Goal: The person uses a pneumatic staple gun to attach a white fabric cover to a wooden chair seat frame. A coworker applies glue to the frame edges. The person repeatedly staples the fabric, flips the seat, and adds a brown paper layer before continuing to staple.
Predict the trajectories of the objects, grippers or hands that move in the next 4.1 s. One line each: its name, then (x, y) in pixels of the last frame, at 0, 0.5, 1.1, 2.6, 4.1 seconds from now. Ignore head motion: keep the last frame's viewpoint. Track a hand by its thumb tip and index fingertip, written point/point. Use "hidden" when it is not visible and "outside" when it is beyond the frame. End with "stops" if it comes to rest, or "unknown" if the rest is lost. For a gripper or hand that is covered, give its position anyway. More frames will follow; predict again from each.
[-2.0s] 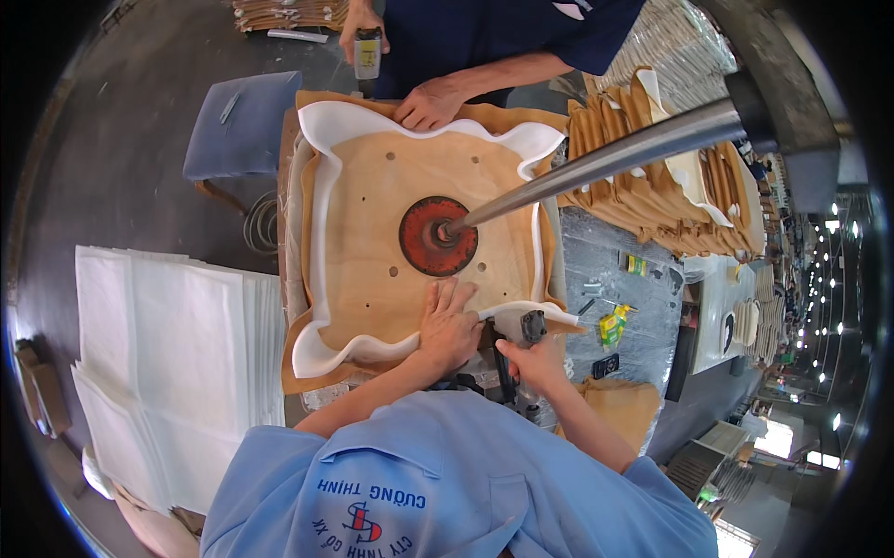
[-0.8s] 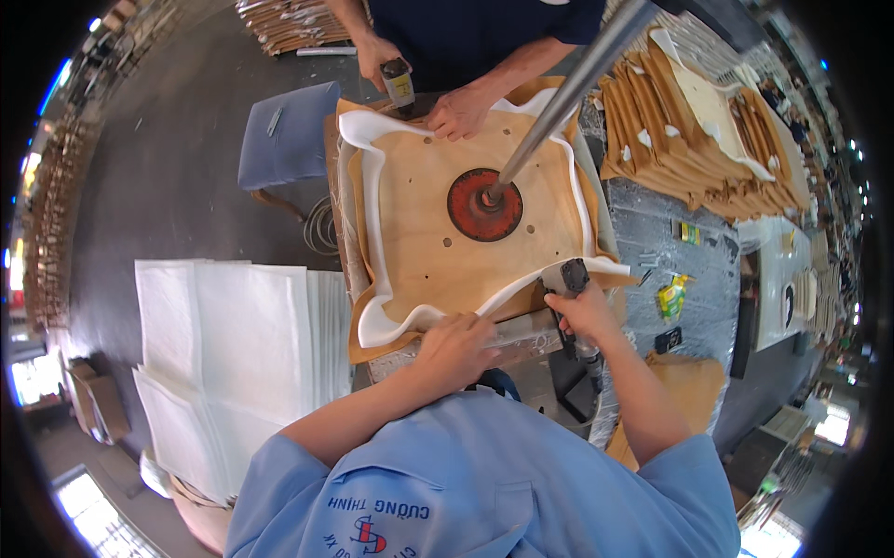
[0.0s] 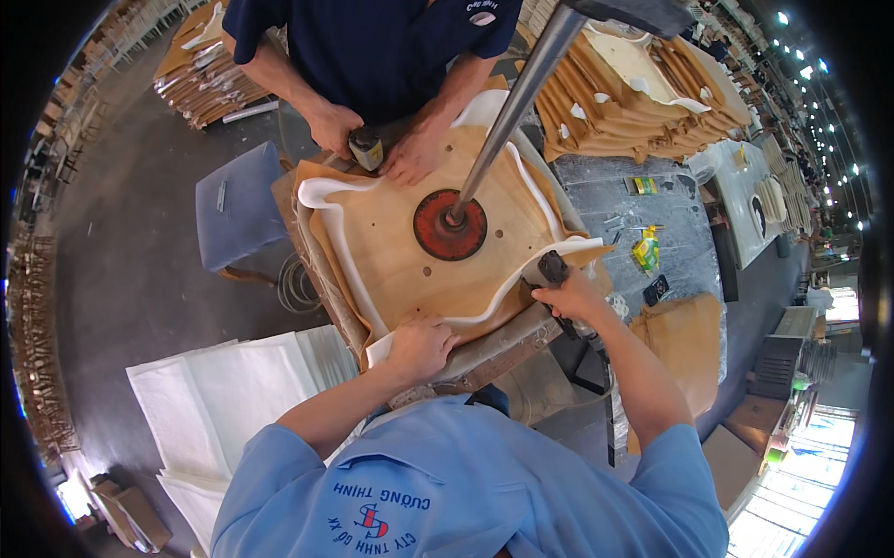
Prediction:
grey pneumatic staple gun: (548, 276) (498, 335) (490, 335) (552, 287) (541, 295)
left hand: (456, 341)/(442, 344) (458, 329)/(451, 331) (458, 328)/(452, 332) (519, 295)/(513, 292) (510, 304)/(505, 301)
right hand: (534, 293)/(546, 292) (481, 352)/(488, 356) (471, 351)/(478, 357) (538, 301)/(544, 301) (526, 310)/(537, 310)

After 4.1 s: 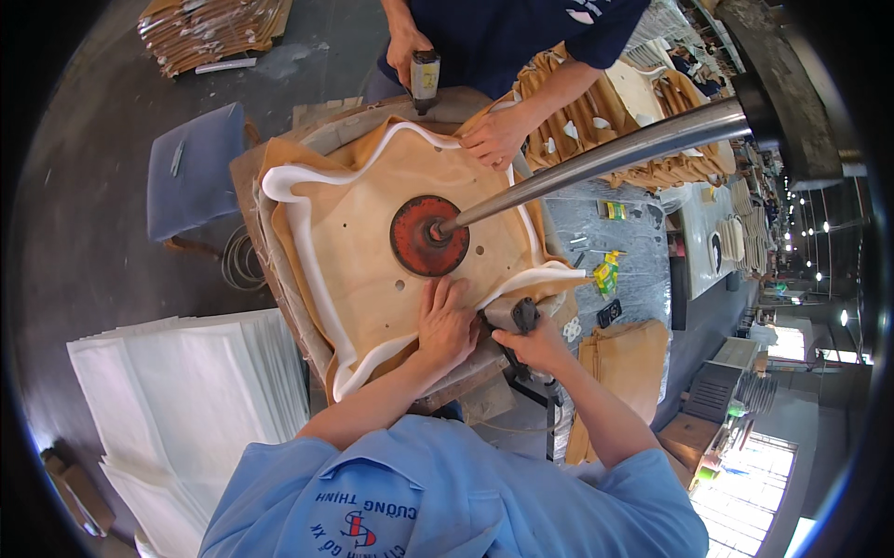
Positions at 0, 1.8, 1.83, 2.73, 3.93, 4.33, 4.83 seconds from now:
grey pneumatic staple gun: (511, 319) (497, 332) (497, 332) (491, 340) (479, 341) (473, 346) (471, 349)
left hand: (477, 323)/(471, 319) (462, 336)/(455, 332) (462, 336)/(454, 332) (450, 336)/(445, 322) (438, 334)/(437, 328) (436, 331)/(436, 323) (435, 345)/(421, 295)
right hand: (495, 334)/(505, 333) (478, 348)/(490, 350) (478, 348)/(490, 349) (474, 354)/(484, 352) (462, 357)/(472, 350) (455, 361)/(469, 365) (450, 364)/(460, 360)

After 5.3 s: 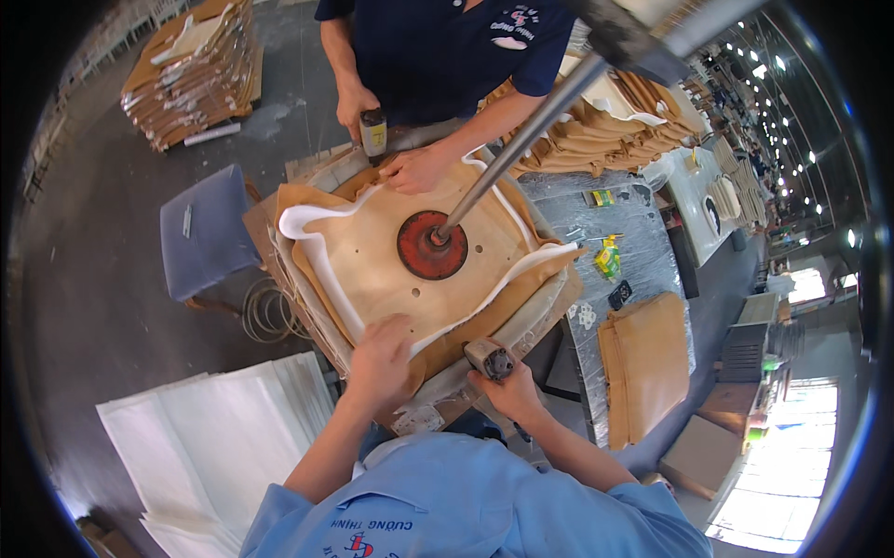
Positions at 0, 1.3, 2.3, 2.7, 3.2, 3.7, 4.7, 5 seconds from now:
grey pneumatic staple gun: (487, 360) (454, 338) (459, 337) (457, 337) (461, 339) (464, 342) (475, 342) (475, 344)
left hand: (406, 344)/(403, 318) (342, 360)/(337, 339) (349, 372)/(341, 342) (346, 372)/(339, 341) (347, 371)/(342, 339) (351, 376)/(346, 346) (355, 377)/(354, 349) (354, 380)/(352, 351)
right hand: (470, 375)/(483, 339) (441, 360)/(454, 325) (445, 355)/(461, 328) (444, 356)/(459, 328) (446, 356)/(463, 329) (449, 358)/(467, 331) (458, 359)/(477, 327) (458, 361)/(477, 329)

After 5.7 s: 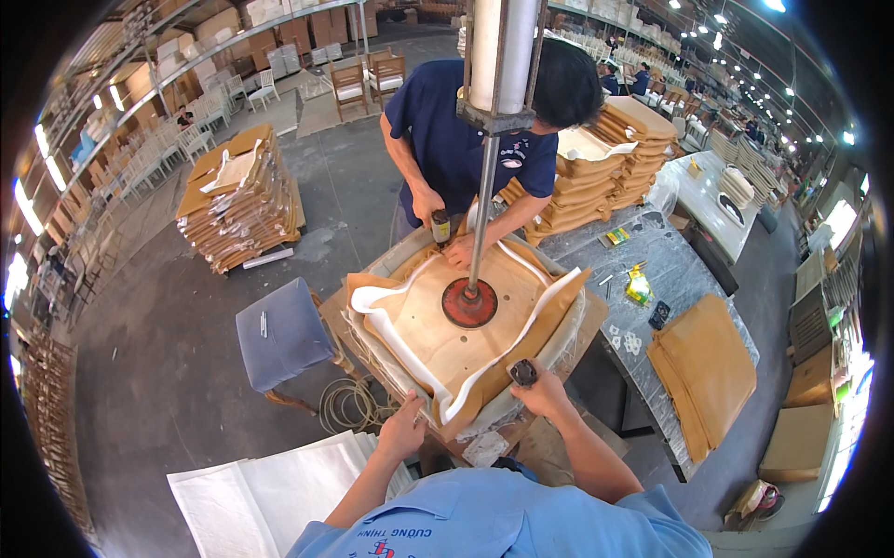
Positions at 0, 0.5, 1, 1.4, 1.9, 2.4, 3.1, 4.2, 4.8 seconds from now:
grey pneumatic staple gun: (522, 374) (532, 366) (565, 404) (589, 363) (582, 351) (586, 347) (569, 338) stops
left hand: (425, 421)/(422, 399) (426, 418)/(425, 396) (465, 413)/(471, 393) (507, 415)/(511, 392) (540, 371)/(536, 357) (549, 363)/(540, 362) stops
right hand: (512, 390)/(523, 362) (521, 380)/(532, 354) (549, 412)/(552, 402) (571, 370)/(577, 365) (572, 364)/(572, 339) (577, 360)/(575, 337) (559, 349)/(565, 352) stops

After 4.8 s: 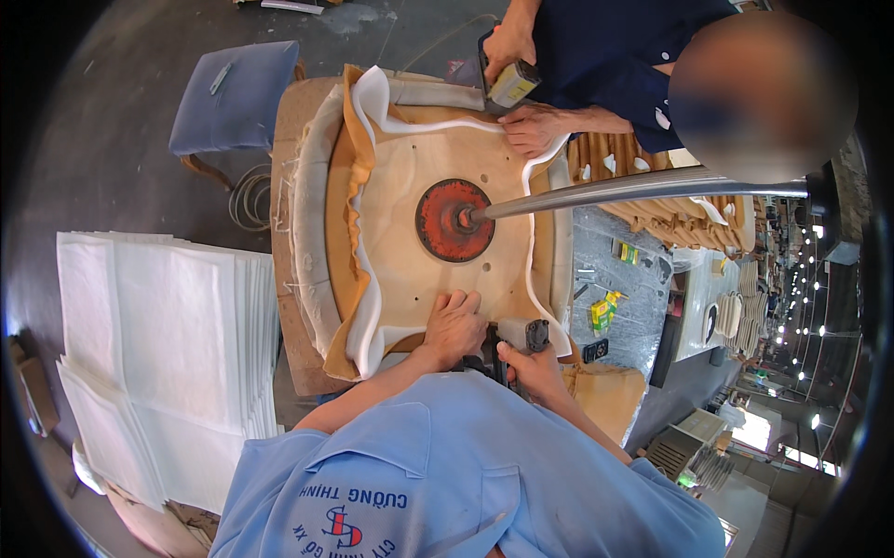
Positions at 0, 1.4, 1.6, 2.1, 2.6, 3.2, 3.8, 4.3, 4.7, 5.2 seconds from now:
grey pneumatic staple gun: (520, 339) (510, 342) (469, 362) (458, 350) (455, 340) (515, 367) (513, 337) (508, 337) (506, 336) (500, 338)
left hand: (482, 332)/(475, 332) (417, 345)/(409, 337) (421, 339)/(411, 336) (426, 336)/(418, 336) (420, 333)/(414, 332) (472, 334)/(467, 314) (480, 328)/(477, 323) (475, 327)/(469, 321) (469, 330)/(464, 321) (461, 330)/(455, 321)
right hand: (498, 347)/(503, 346) (484, 345)/(493, 345) (449, 366)/(455, 363) (436, 354)/(440, 361) (428, 346)/(436, 349) (494, 366)/(495, 366) (492, 341)/(497, 341) (488, 343)/(494, 338) (484, 341)/(492, 339) (477, 344)/(485, 340)

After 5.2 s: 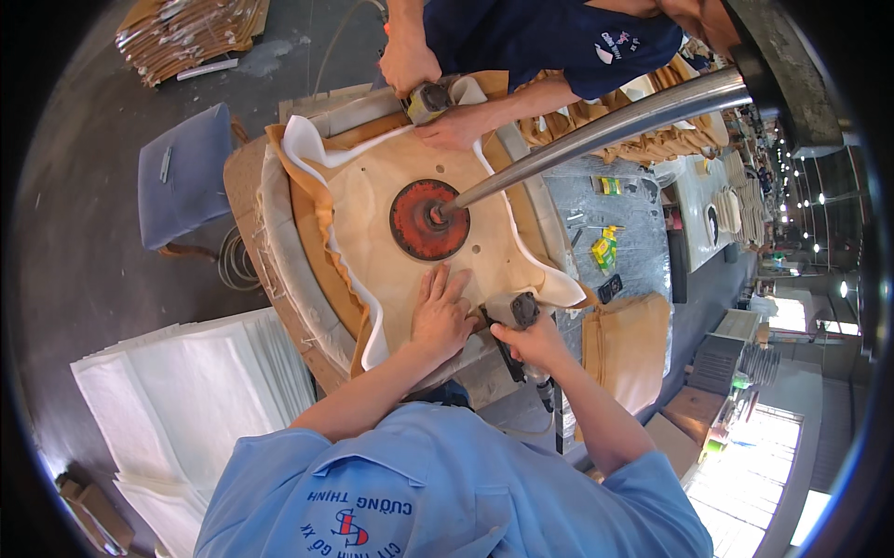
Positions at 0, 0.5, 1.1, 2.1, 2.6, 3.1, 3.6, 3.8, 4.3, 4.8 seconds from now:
grey pneumatic staple gun: (511, 315) (503, 319) (495, 323) (484, 331) (522, 376) (541, 369) (535, 370) (536, 385) (566, 352) (565, 288)
wooden chair seat with white padding and tan cover: (423, 230) (425, 227) (428, 227) (427, 228) (418, 224) (414, 222) (404, 221) stops
left hand: (473, 320)/(465, 312) (461, 321)/(456, 312) (454, 316)/(453, 314) (435, 311)/(442, 301) (381, 324)/(370, 298) (355, 303)/(349, 280) (369, 311)/(372, 297) (468, 354)/(476, 344) (461, 361)/(467, 337) (466, 397)/(458, 349)
right hand: (491, 328)/(498, 321) (484, 332)/(491, 327) (477, 339)/(487, 336) (464, 349)/(475, 339) (499, 378)/(517, 356) (527, 363)/(534, 362) (523, 364)/(531, 362) (525, 376)/(532, 375) (561, 342)/(563, 345) (562, 279)/(561, 282)

